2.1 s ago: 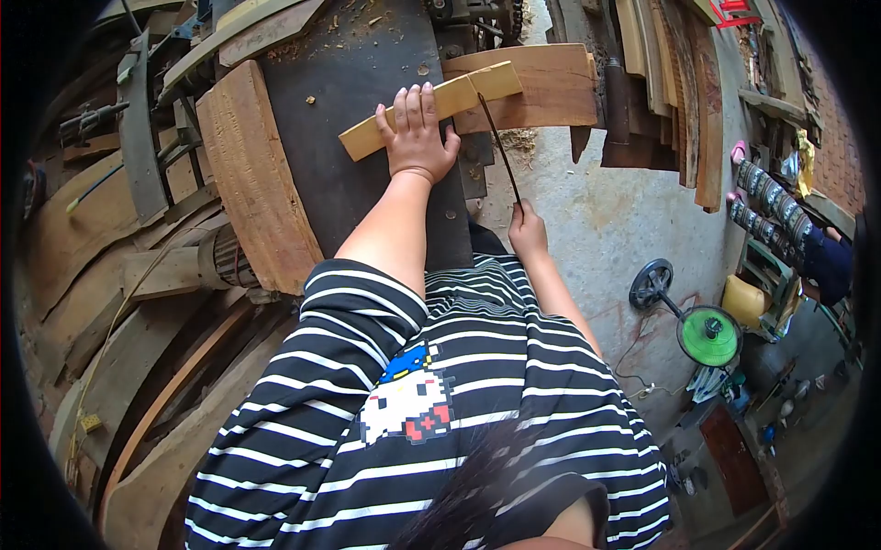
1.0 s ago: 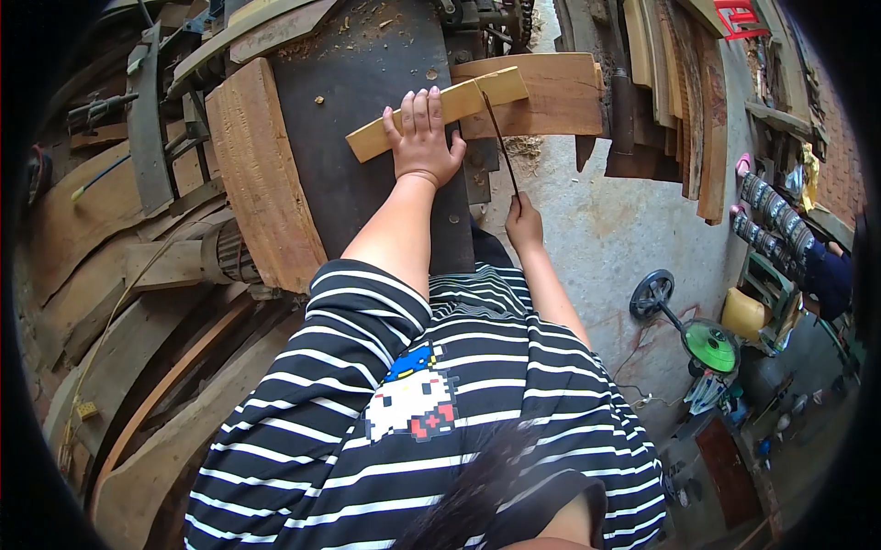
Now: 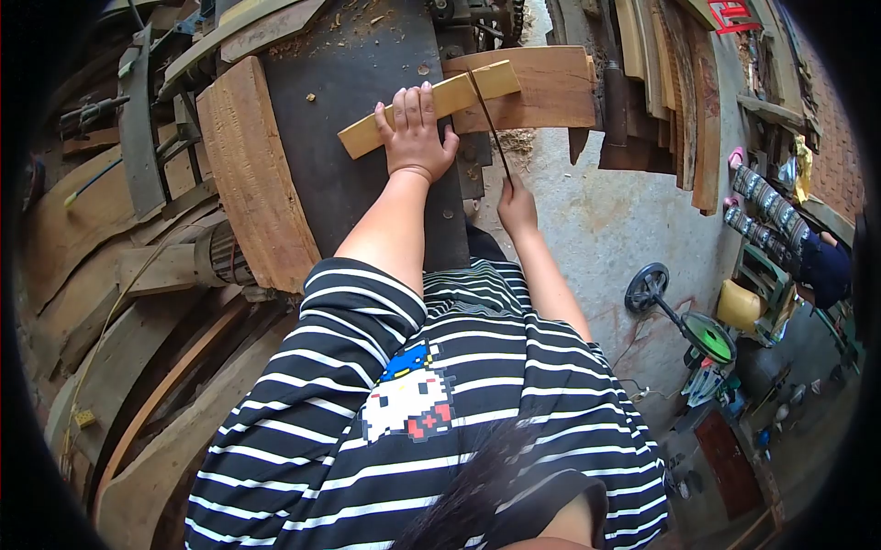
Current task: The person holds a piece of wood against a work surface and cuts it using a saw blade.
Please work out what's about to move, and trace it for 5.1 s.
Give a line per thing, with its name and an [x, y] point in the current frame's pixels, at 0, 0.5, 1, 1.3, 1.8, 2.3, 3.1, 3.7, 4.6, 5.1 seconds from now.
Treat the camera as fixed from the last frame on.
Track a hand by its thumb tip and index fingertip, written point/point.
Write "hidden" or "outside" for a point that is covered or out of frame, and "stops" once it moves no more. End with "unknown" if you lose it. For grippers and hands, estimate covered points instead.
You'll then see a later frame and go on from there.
long thin dark metal blade: [491, 126] [485, 109] [480, 100] [478, 98] [486, 125] [486, 141] [482, 111] [492, 151] [460, 79] [475, 110]
left hand: [447, 129]/[424, 85] [447, 129]/[423, 85] [447, 129]/[424, 85] [448, 129]/[424, 85] [446, 127]/[414, 83] [442, 124]/[415, 88] [442, 115]/[420, 95] [430, 114]/[419, 95] unknown
right hand: [502, 178]/[503, 173] [498, 167]/[497, 165] [500, 162]/[499, 160] [497, 162]/[497, 160] [501, 181]/[501, 179] [503, 198]/[504, 199] [489, 179]/[491, 181] [510, 214]/[511, 217] [481, 138]/[481, 149] [495, 170]/[497, 181]

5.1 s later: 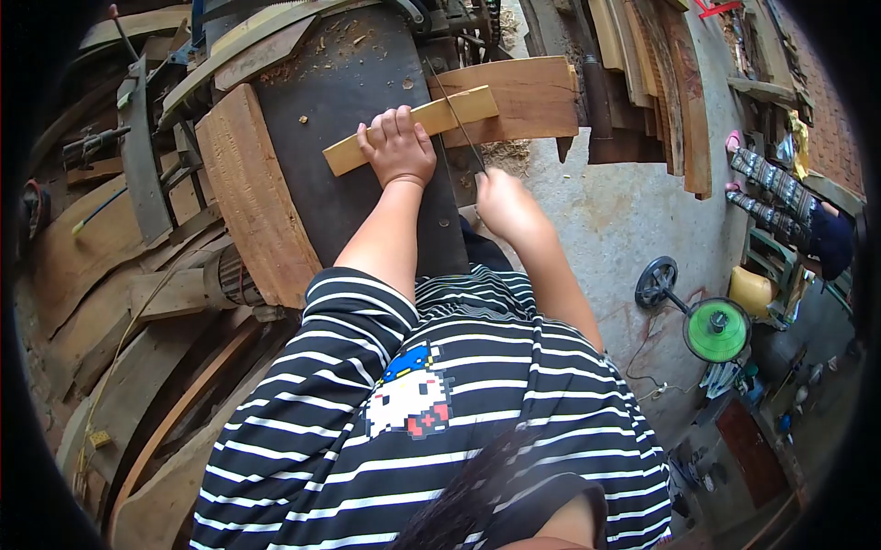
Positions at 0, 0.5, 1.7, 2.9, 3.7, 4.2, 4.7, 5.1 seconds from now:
long thin dark metal blade: [458, 118] [475, 151] [480, 164] [479, 158] [454, 105] [478, 162] [463, 128] [522, 193]
right hand: [483, 175]/[487, 186] [496, 211]/[498, 218] [494, 212]/[493, 212] [490, 208]/[490, 207] [472, 167]/[473, 169] [488, 216]/[487, 215] [478, 186]/[478, 189] [520, 245]/[517, 248]

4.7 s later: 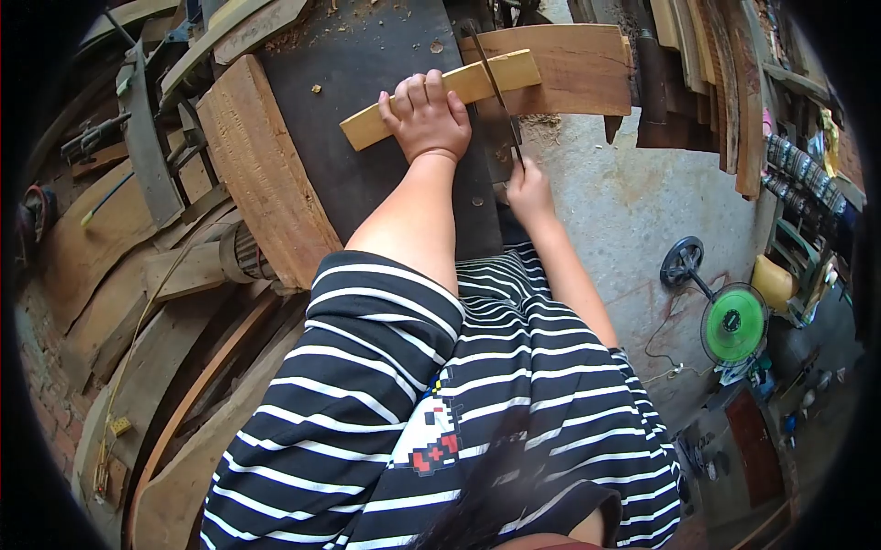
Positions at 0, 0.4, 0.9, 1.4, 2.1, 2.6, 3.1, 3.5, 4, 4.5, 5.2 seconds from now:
long thin dark metal blade: [498, 96] [560, 169] [554, 148] [552, 125] [545, 83] [548, 101] [547, 94] [545, 94] [549, 104] [539, 99] [527, 101]
right hand: [515, 162]/[514, 164] [556, 226]/[553, 228] [545, 212]/[540, 218] [551, 199]/[544, 203] [547, 153]/[543, 158] [545, 172]/[538, 183] [549, 167]/[541, 177] [548, 168]/[545, 178] [549, 178]/[549, 178] [546, 181]/[549, 174] [522, 182]/[534, 174]

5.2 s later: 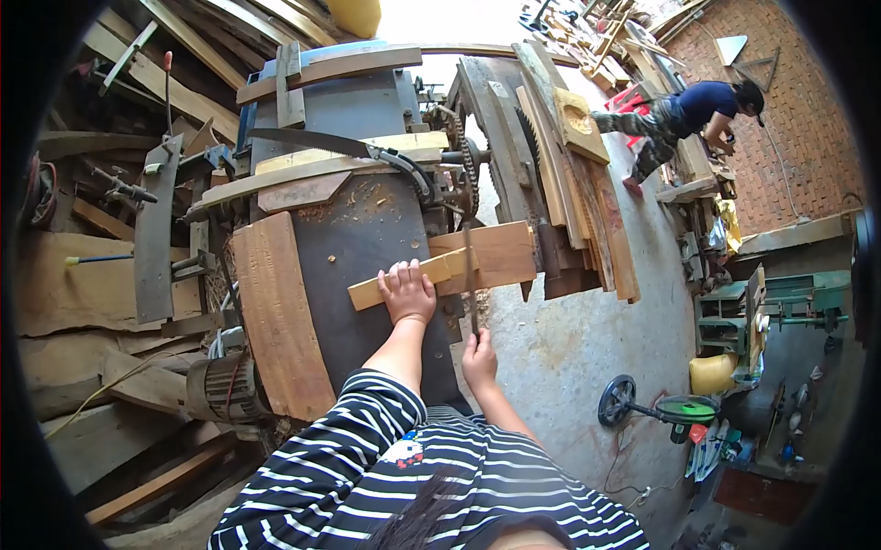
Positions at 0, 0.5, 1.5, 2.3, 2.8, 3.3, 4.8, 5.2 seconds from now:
long thin dark metal blade: [471, 280] [482, 299] [467, 299] [464, 289] [464, 295] [469, 318] [450, 272] [459, 301]
right hand: [470, 335]/[477, 330] [476, 354]/[485, 350] [477, 347]/[483, 344] [479, 339]/[479, 340] [477, 344]/[481, 351] [484, 366]/[487, 371] [457, 314]/[459, 321] [459, 336]/[462, 346]

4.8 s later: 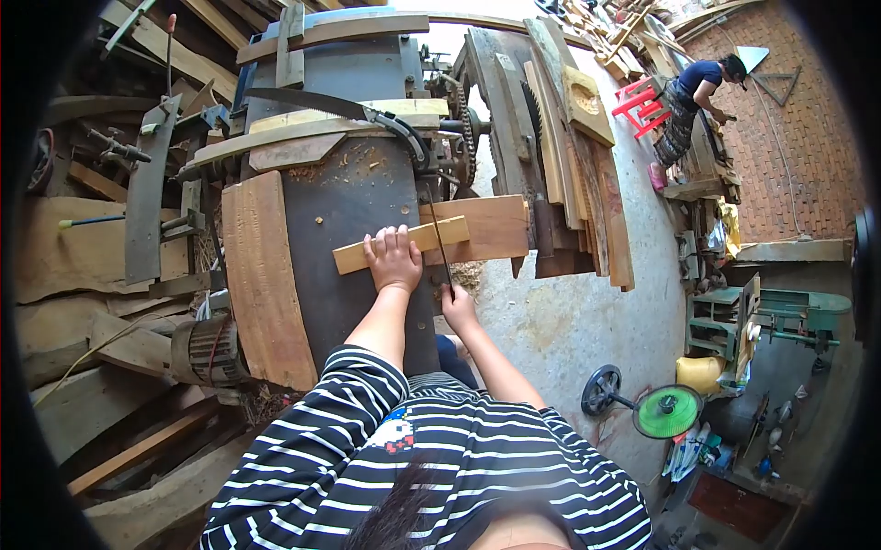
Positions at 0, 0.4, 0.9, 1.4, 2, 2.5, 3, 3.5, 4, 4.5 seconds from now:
long thin dark metal blade: [440, 242] [447, 273] [439, 231] [443, 253] [451, 283] [442, 252] [440, 242] [451, 284] [442, 269] [432, 228]
right hand: [444, 285]/[446, 292] [445, 309]/[447, 319] [437, 275]/[441, 289] [447, 295]/[450, 305] [454, 319]/[458, 335] [445, 291]/[448, 308] [445, 285]/[446, 304] [456, 325]/[458, 338] [447, 310]/[445, 321] [438, 271]/[436, 286]

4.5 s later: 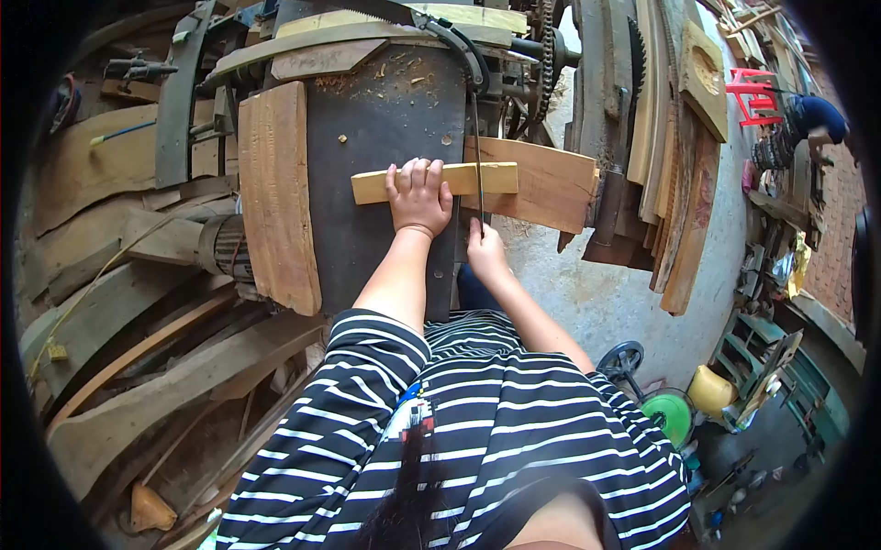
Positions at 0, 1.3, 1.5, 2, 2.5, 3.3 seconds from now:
long thin dark metal blade: [479, 165] [492, 242] [491, 218] [498, 228] [476, 206] [468, 190]
right hand: [473, 219]/[468, 232] [495, 309]/[499, 304] [492, 285]/[496, 281] [507, 303]/[511, 298] [496, 268]/[501, 244] [499, 268]/[495, 232]

